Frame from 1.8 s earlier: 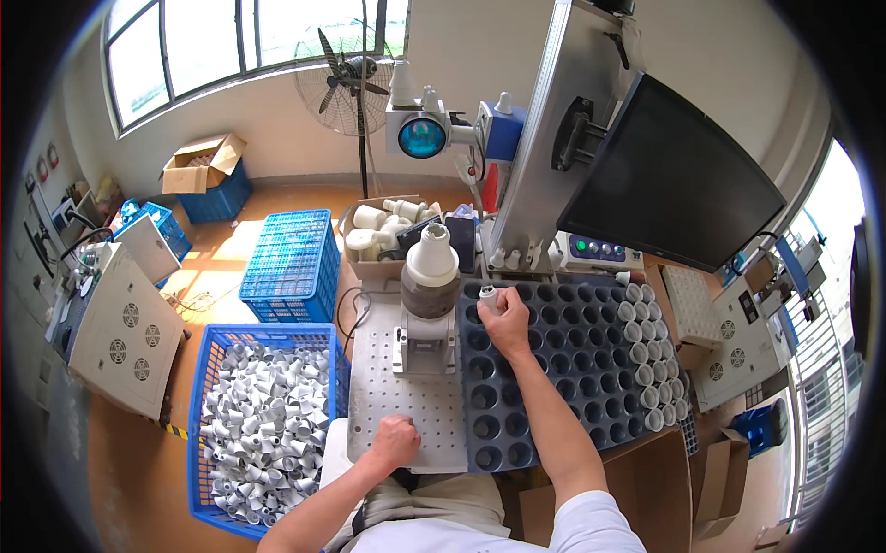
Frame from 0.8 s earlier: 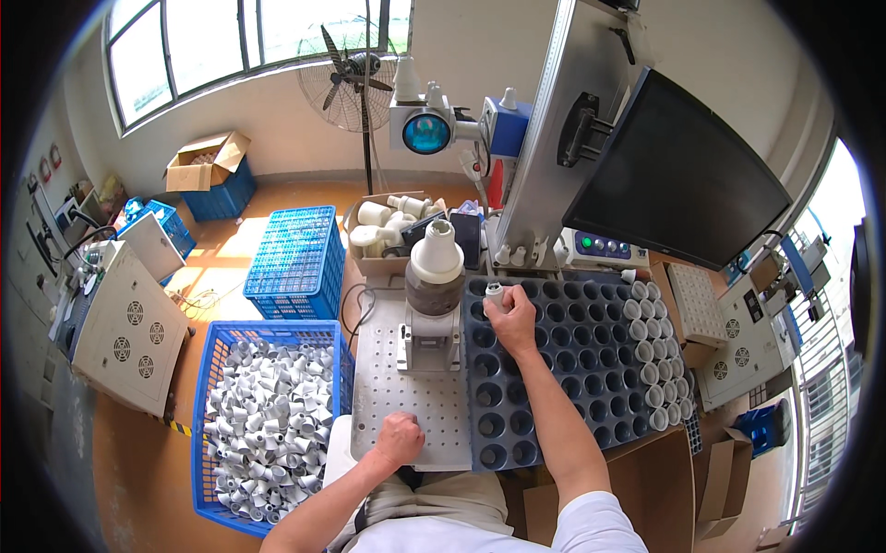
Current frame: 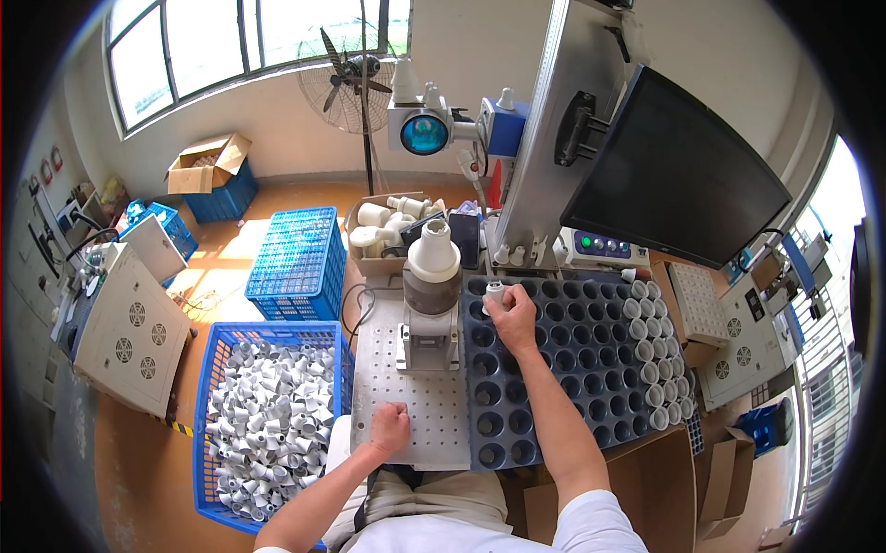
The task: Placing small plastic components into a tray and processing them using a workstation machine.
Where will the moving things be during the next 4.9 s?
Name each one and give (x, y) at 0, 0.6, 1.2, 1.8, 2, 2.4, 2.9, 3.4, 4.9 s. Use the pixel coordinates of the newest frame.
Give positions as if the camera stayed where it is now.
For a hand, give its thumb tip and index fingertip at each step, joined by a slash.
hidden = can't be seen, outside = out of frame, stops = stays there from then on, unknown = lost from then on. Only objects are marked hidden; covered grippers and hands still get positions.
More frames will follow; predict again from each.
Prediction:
white plastic cone socket: (435, 243) (308, 277) hidden hidden hidden hidden hidden hidden hidden
white plastic cone socket: (496, 294) (442, 239) (430, 243) (430, 243) (430, 243) (430, 243) (430, 243) (430, 243) (309, 283)
white plastic cone socket: hidden hidden hidden (642, 284) (624, 275) (566, 291) (577, 308) (582, 310) (445, 242)
white plastic cone socket: hidden hidden hidden hidden (618, 276) (542, 338) stops
left hand: (401, 414)/(398, 424) (300, 275)/(317, 281) (367, 443)/(368, 442) (391, 459)/(388, 457) (387, 456)/(385, 455) (393, 450)/(390, 451) (410, 453)/(406, 455) (410, 455)/(406, 456) (302, 277)/(320, 281)
right hand: (490, 299)/(509, 305) (434, 252)/(464, 264) (597, 277)/(612, 263) (633, 291)/(645, 282) (608, 282)/(622, 267) (560, 299)/(567, 282) (570, 306)/(587, 313) (577, 307)/(591, 316) (436, 253)/(468, 266)

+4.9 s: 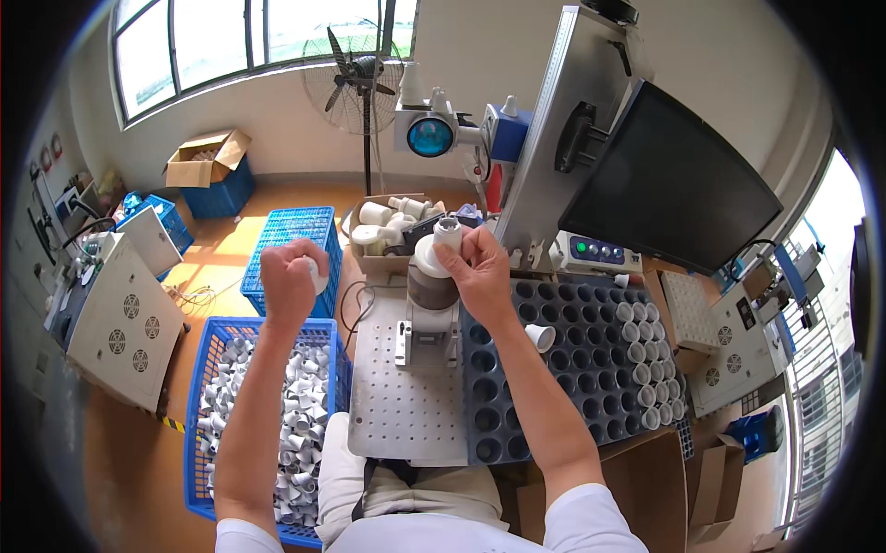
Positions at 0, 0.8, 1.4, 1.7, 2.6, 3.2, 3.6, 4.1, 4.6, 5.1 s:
white plastic cone socket: (540, 337) (545, 319) (525, 296) (525, 296) (524, 296) (523, 296) (522, 296) (487, 235) (455, 238) (439, 239)
left hand: (306, 269)/(323, 273) (415, 433)/(407, 437) (415, 439)/(409, 441) (415, 440)/(408, 443) (412, 438)/(405, 442) (411, 439)/(404, 441) (409, 436)/(404, 440) (423, 215)/(443, 218) (267, 397)/(269, 384) (402, 451)/(404, 440)
right hand: (437, 247)/(467, 261) (541, 330)/(549, 313) (520, 296)/(528, 290) (522, 298)/(532, 290) unknown

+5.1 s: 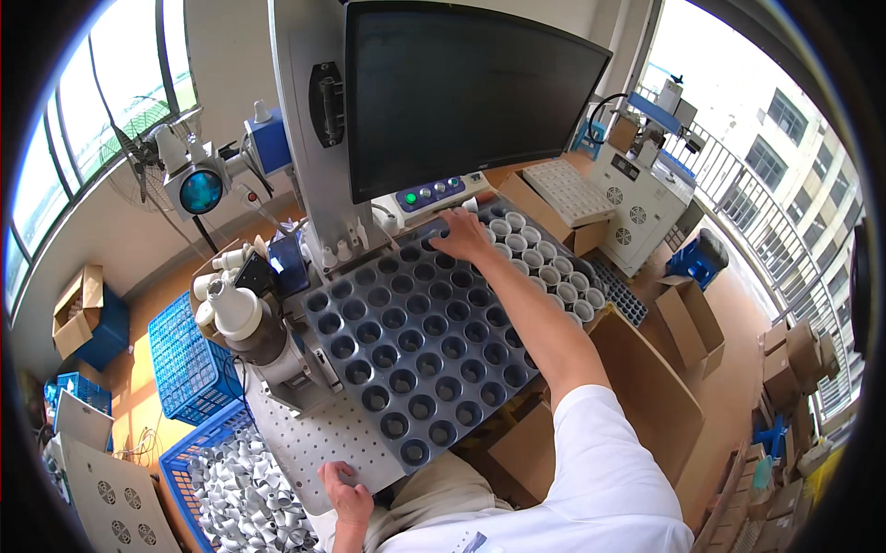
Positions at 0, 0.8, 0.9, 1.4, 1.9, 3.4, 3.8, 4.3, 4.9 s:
white plastic cone socket: hidden (442, 223) (405, 248) (337, 294) (339, 294) (252, 269) (230, 301) (221, 303) (221, 303)
left hand: (356, 489)/(349, 479) (375, 476)/(368, 480) (375, 476)/(369, 480) (378, 478)/(372, 482) (372, 482)/(365, 482) (208, 290)/(230, 286) (184, 481)/(181, 473) (345, 500)/(334, 492) (357, 494)/(344, 501)
right hand: (433, 243)/(444, 214) (445, 238)/(447, 217) (412, 253)/(407, 232) (336, 301)/(341, 281) (336, 299)/(346, 284) (257, 263)/(260, 248) (231, 317)/(240, 286) (447, 236)/(459, 207) (469, 233)/(478, 209)

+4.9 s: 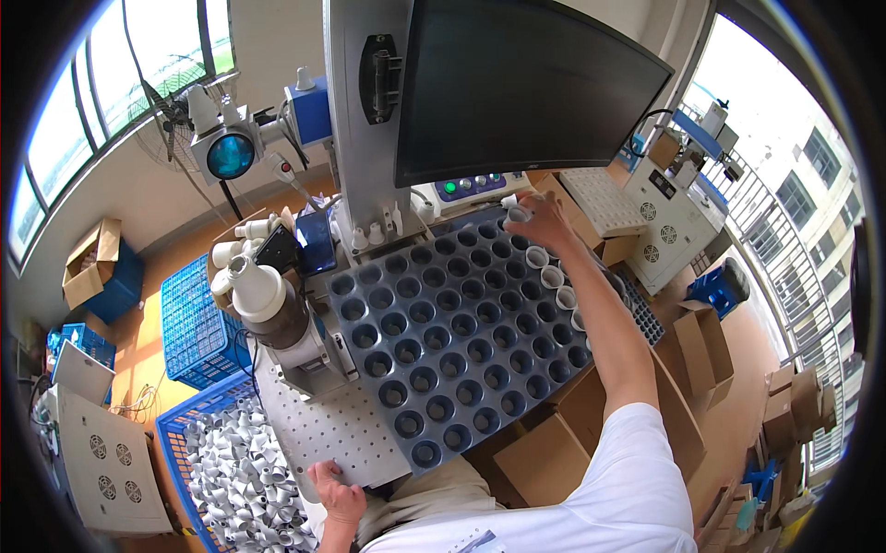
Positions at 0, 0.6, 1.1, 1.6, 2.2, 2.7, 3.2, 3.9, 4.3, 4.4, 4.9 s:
white plastic cone socket: (251, 278) (251, 278) (251, 278) (251, 278) (251, 278) (251, 278) (172, 442) hidden hidden hidden hidden
white plastic cone socket: (519, 212) (456, 263) (469, 262) (467, 264) (466, 266) (439, 235) (256, 272) stops
white plastic cone socket: hidden (419, 316) (419, 316) (419, 316) (419, 316) (419, 316) (419, 316) (438, 299) (412, 273) stops
left hand: (359, 483)/(344, 487) (355, 483)/(342, 480) (359, 484)/(351, 483) (357, 485)/(348, 479) (359, 486)/(348, 480) (223, 311)/(228, 279) (167, 436)/(176, 431) (336, 477)/(337, 463) (354, 474)/(354, 470) (352, 475)/(352, 474) (351, 477)/(350, 477)
right hand: (509, 231)/(520, 207) (453, 268)/(468, 258) (463, 260)/(483, 270) (464, 259)/(484, 271) (463, 262)/(483, 272) (437, 227)/(461, 240) (250, 286)/(289, 288) (439, 309)/(444, 289) (409, 280)/(416, 263) stops

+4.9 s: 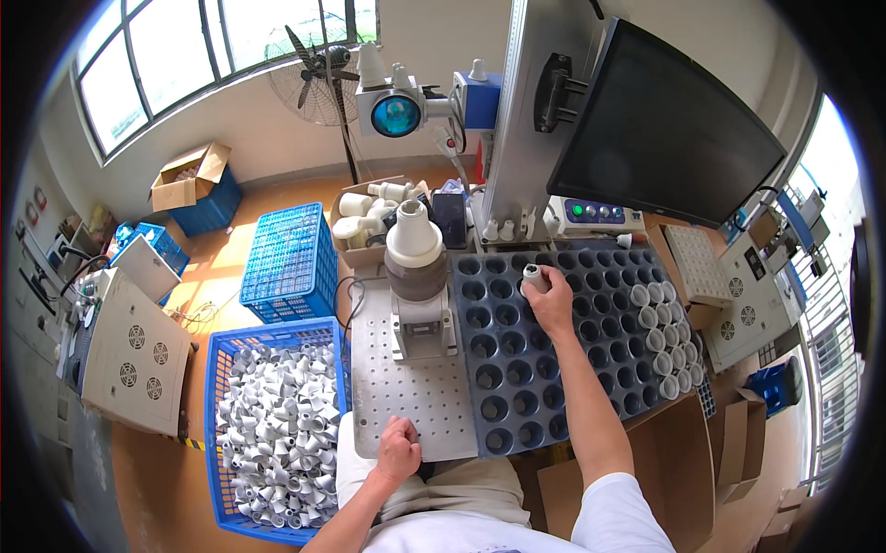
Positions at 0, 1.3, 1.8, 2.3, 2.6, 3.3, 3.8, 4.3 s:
white plastic cone socket: (413, 223) (413, 223) (413, 223) (409, 220) (250, 348) hidden hidden hidden
white plastic cone socket: (533, 279) hidden (530, 280) (465, 210) (421, 223) (412, 224) stops
white plastic cone socket: hidden hidden hidden hidden hidden hidden (623, 272) (518, 264)
left hand: (408, 446)/(408, 445) (408, 446)/(408, 445) (404, 444)/(407, 442) (392, 206)/(410, 206) (238, 341)/(252, 341) (378, 440)/(380, 431) (376, 439)/(379, 431) (383, 439)/(387, 431)

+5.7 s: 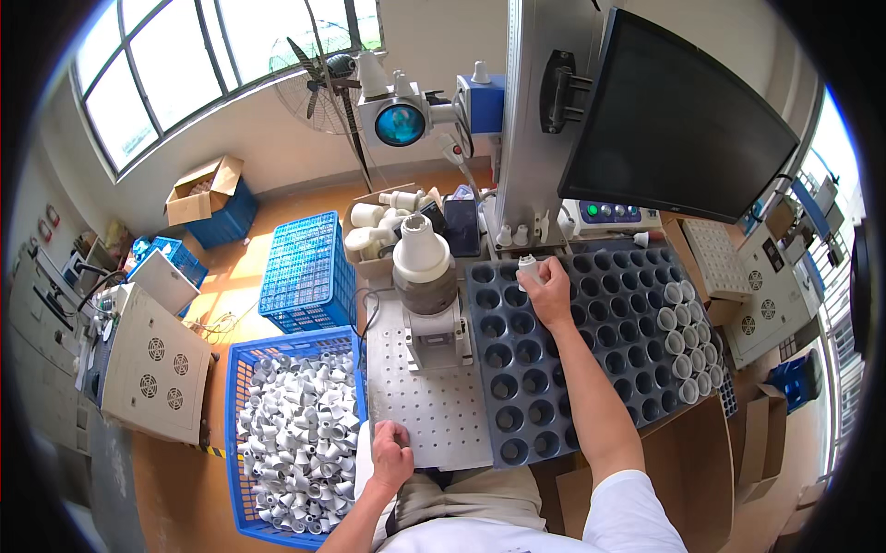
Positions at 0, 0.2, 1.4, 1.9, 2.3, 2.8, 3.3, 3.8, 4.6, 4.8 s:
white plastic cone socket: (418, 236) (418, 236) (275, 374) hidden hidden hidden hidden hidden hidden hidden
white plastic cone socket: hidden hidden hidden hidden (675, 293) (582, 282) (587, 262) (584, 265) stops
white plastic cone socket: hidden hidden hidden hidden hidden (563, 289) (546, 311) stops
left hand: (400, 449)/(401, 442) (401, 450)/(401, 443) (274, 370)/(284, 369) (338, 433)/(343, 427) (398, 445)/(401, 430) stops

